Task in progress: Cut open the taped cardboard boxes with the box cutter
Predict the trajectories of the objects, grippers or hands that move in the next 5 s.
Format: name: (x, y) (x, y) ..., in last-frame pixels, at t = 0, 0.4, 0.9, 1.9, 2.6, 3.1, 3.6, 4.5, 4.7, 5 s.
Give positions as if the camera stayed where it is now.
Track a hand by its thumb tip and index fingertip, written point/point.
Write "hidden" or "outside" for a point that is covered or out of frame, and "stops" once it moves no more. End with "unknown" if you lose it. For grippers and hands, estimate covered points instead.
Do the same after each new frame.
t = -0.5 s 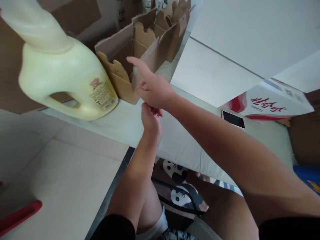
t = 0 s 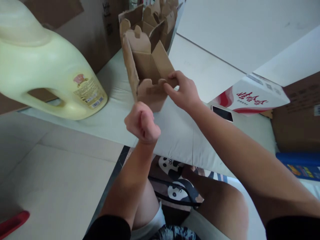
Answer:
small taped cardboard box with black scribbles: (147, 72) (198, 123) (209, 133) (212, 138) (211, 138) (214, 125) (217, 114) (208, 128) stops
left hand: (143, 107)/(145, 119) (146, 95)/(154, 95) (197, 112)/(197, 116) (212, 115)/(212, 111) (211, 119)/(209, 117) unknown
right hand: (162, 85)/(166, 80) (232, 122)/(231, 117) (230, 138)/(239, 128) (239, 145)/(236, 141) (242, 146)/(236, 140) unknown

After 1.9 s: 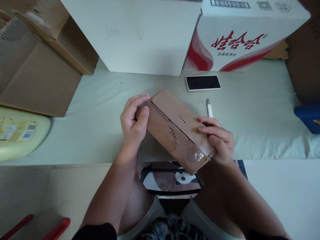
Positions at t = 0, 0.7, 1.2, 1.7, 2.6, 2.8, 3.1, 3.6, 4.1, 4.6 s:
small taped cardboard box with black scribbles: (176, 131) (174, 130) (178, 112) (183, 93) (172, 116) (172, 117) (172, 117) (173, 116) stops
white box cutter: (210, 111) (210, 111) (210, 111) (210, 111) (210, 111) (210, 111) (210, 111) (210, 112) (204, 113) (239, 118)
left hand: (148, 106)/(152, 99) (152, 112)/(158, 107) unknown

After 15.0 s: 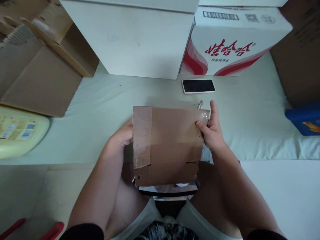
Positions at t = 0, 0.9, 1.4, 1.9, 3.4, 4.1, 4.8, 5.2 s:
small taped cardboard box with black scribbles: (169, 143) (155, 96) (239, 98) outside hidden hidden hidden hidden
small taped cardboard box with torn flaps: (38, 75) (38, 75) (38, 75) (38, 75) (22, 78) (169, 117) (179, 119) (175, 124)
right hand: (195, 121)/(208, 99) (186, 128)/(187, 134) (240, 145)/(242, 150) (314, 71)/outside (20, 109)/(26, 100) (199, 119)/(191, 112) (201, 127)/(215, 108) (232, 141)/(193, 121)

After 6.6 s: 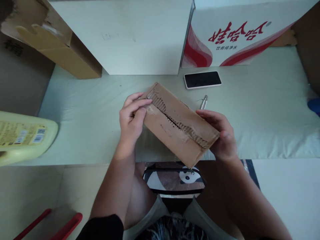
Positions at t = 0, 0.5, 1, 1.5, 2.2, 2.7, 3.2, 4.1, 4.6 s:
small taped cardboard box with torn flaps: (177, 124) (162, 112) (185, 102) (187, 104) (166, 124) (166, 125) (166, 125) (170, 128) (175, 130)
white box cutter: (203, 103) (203, 103) (203, 103) (203, 103) (203, 103) (203, 103) (203, 103) (201, 110) (221, 115)
left hand: (145, 106)/(150, 102) (117, 99)/(125, 96) (144, 104)/(155, 113) (158, 114)/(157, 133) (147, 117)/(144, 100) (148, 115)/(145, 105) (147, 113)/(144, 106) (150, 116)/(148, 107) (156, 119)/(153, 109)
right hand: (220, 131)/(202, 116) (208, 118)/(193, 111) (202, 125)/(197, 107) (211, 123)/(206, 99) (187, 128)/(177, 119) (187, 128)/(179, 119) (187, 128)/(179, 119) (195, 119)/(198, 118) (203, 135)/(216, 122)

